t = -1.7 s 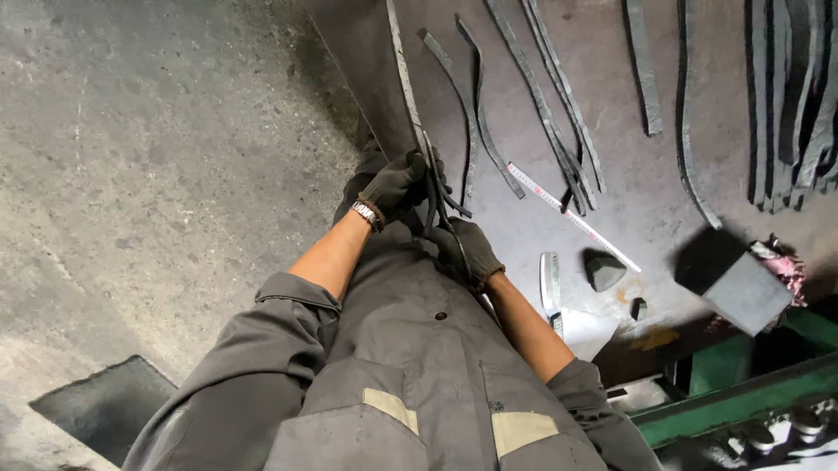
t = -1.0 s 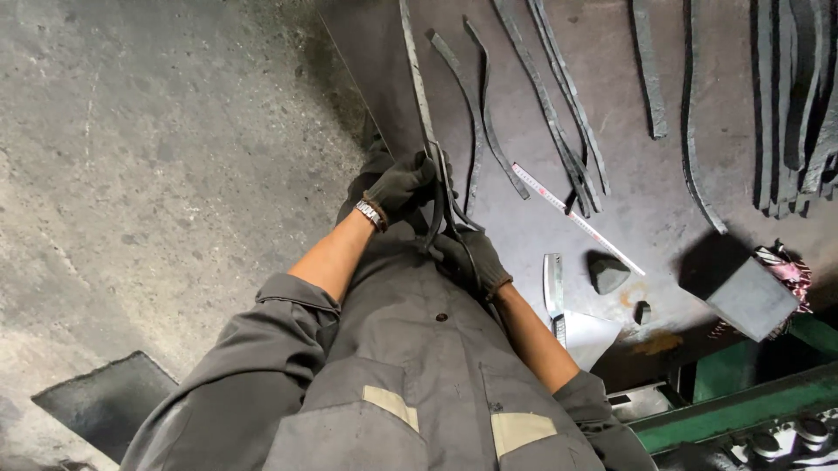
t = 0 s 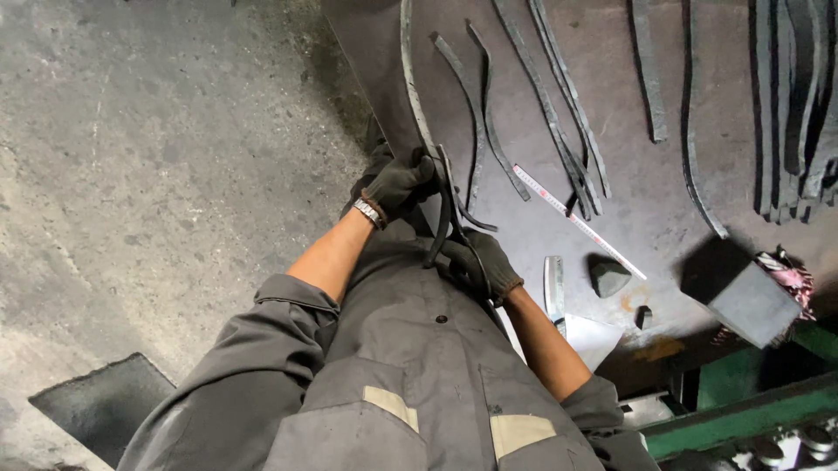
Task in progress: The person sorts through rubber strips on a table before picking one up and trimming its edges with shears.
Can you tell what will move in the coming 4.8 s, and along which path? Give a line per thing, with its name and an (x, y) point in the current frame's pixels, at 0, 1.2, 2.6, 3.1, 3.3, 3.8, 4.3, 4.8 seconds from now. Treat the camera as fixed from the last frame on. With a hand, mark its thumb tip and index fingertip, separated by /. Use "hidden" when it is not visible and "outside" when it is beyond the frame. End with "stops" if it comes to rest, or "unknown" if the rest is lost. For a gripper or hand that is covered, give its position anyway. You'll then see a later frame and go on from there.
large metal shears: (458, 229) (462, 229) (460, 230) (460, 229) (476, 225) (497, 222) (463, 236) (461, 243)
long dark rubber strip: (432, 152) (437, 153) (437, 153) (441, 147) (461, 145) (495, 141) (446, 141) (434, 153)
left hand: (428, 162)/(435, 176) (443, 171)/(450, 167) (443, 160)/(447, 159) (450, 171)/(452, 168) (461, 173)/(461, 156) (453, 165)/(447, 160) (436, 145)/(468, 142) (435, 175)/(459, 160)
right hand: (444, 251)/(445, 249) (441, 267)/(441, 250) (439, 266)/(441, 251) (436, 268)/(447, 253) (454, 249)/(461, 249) (476, 238)/(473, 245) (443, 274)/(438, 254) (435, 255)/(446, 259)

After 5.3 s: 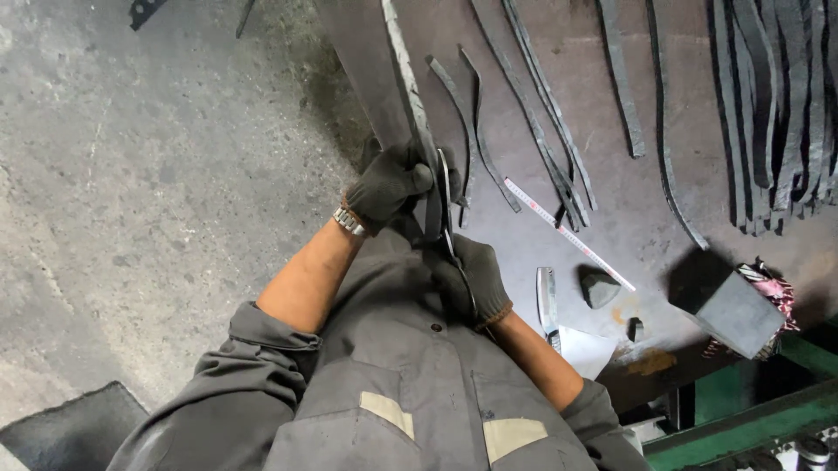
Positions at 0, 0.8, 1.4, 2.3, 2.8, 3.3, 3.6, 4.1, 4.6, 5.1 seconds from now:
large metal shears: (446, 238) (444, 248) (458, 252) (452, 247) (446, 250) (449, 253) (443, 249) (450, 255) (448, 254) (451, 263)
long dark rubber strip: (426, 157) (421, 164) (419, 172) (411, 171) (406, 165) (409, 173) (407, 164) (412, 174) (409, 172) (416, 183)
left hand: (432, 174)/(451, 163) (427, 203)/(443, 188) (424, 191)/(433, 180) (418, 198)/(425, 176) (418, 200)/(421, 170) (425, 205)/(427, 193) (421, 206)/(428, 190) (421, 198)/(423, 169) (423, 203)/(430, 183) (426, 209)/(432, 189)
right hand: (431, 255)/(428, 248) (429, 266)/(436, 263) (436, 265)/(449, 255) (431, 266)/(436, 250) (432, 265)/(441, 261) (423, 263)/(430, 252) (424, 265)/(433, 259) (426, 268)/(435, 261) (433, 269)/(439, 264) (427, 268)/(432, 252)

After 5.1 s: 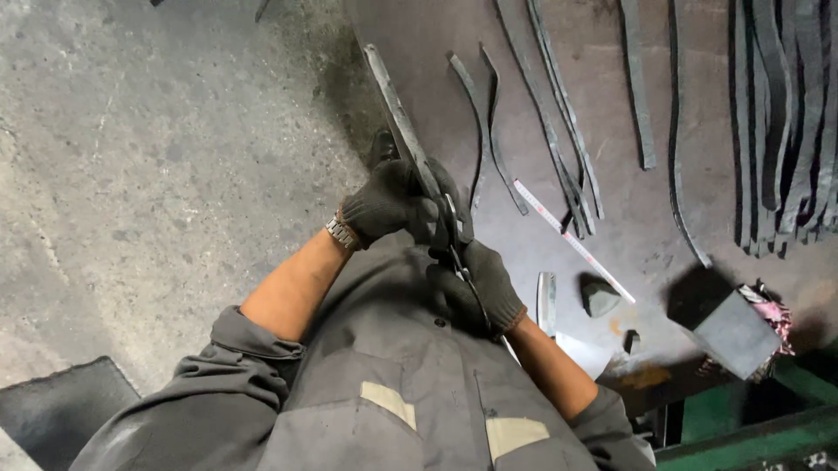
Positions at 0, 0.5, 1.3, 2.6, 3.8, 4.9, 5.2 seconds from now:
large metal shears: (458, 264) (452, 262) (463, 261) (454, 251) (453, 237) (458, 246) (463, 258)
long dark rubber strip: (427, 183) (427, 179) (432, 189) (423, 183) (423, 178) (435, 185) (446, 199)
left hand: (436, 209)/(443, 189) (439, 215)/(447, 192) (432, 202)/(442, 181) (434, 209)/(443, 192) (427, 175)/(437, 164) (437, 184)/(447, 167) (447, 205)/(455, 192)
right hand: (434, 268)/(440, 253) (435, 272)/(439, 266) (434, 267)/(442, 249) (442, 264)/(445, 263) (439, 252)/(446, 254) (437, 255)/(442, 249) (437, 260)/(434, 233)

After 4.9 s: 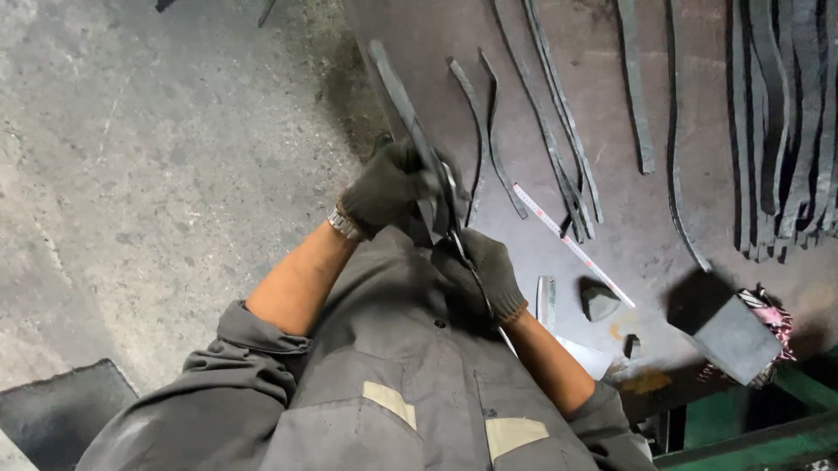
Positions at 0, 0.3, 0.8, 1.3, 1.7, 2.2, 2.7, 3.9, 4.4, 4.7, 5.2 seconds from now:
long dark rubber strip: (437, 186) (448, 200) (442, 194) (449, 201) (440, 194) (450, 191) (432, 191) (436, 188) (440, 193) (440, 197) (443, 200)
left hand: (440, 184)/(449, 168) (449, 206)/(458, 193) (440, 203)/(456, 179) (443, 199)/(455, 180) (437, 180)/(452, 167) (455, 198)/(463, 191) (436, 197)/(448, 177) (435, 174)/(448, 167) (446, 191)/(454, 182) (444, 186)/(448, 176) (442, 197)/(444, 191)
right hand: (438, 256)/(444, 250) (439, 260)/(437, 233) (447, 263)/(448, 264) (438, 264)/(439, 255) (444, 260)/(448, 261) (438, 255)/(438, 239) (437, 253)/(443, 260) (436, 247)/(441, 249) (436, 248)/(443, 247) (443, 249)/(447, 252) (432, 253)/(436, 244)

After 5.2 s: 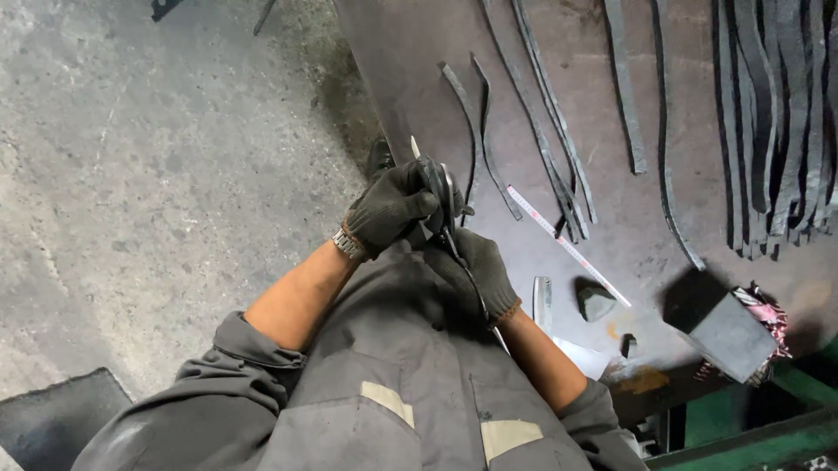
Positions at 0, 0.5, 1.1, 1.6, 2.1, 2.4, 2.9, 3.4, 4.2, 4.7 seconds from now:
large metal shears: (453, 246) (453, 242) (454, 244) (457, 241) (454, 240) (451, 226) (461, 164) (519, 245) (535, 258) (535, 258)
long dark rubber strip: (437, 204) (435, 206) (435, 210) (434, 211) (432, 216) (424, 213) (438, 195) (449, 189) (455, 143) (485, 145)
left hand: (437, 201)/(438, 195) (435, 188)/(444, 176) (439, 208)/(444, 200) (435, 186)/(447, 182) (441, 199)/(448, 186) (444, 180)/(452, 173) (448, 121)/(464, 135) (448, 128)/(459, 139) (410, 20)/(413, 34) (362, 123)/(346, 130)
right hand: (428, 257)/(432, 248) (440, 256)/(443, 257) (434, 259)/(440, 256) (437, 255)/(443, 252) (437, 254)/(445, 257) (438, 241)/(443, 247) (442, 196)/(443, 196) (504, 258)/(526, 264) (485, 234)/(490, 241) (485, 228)/(500, 226)

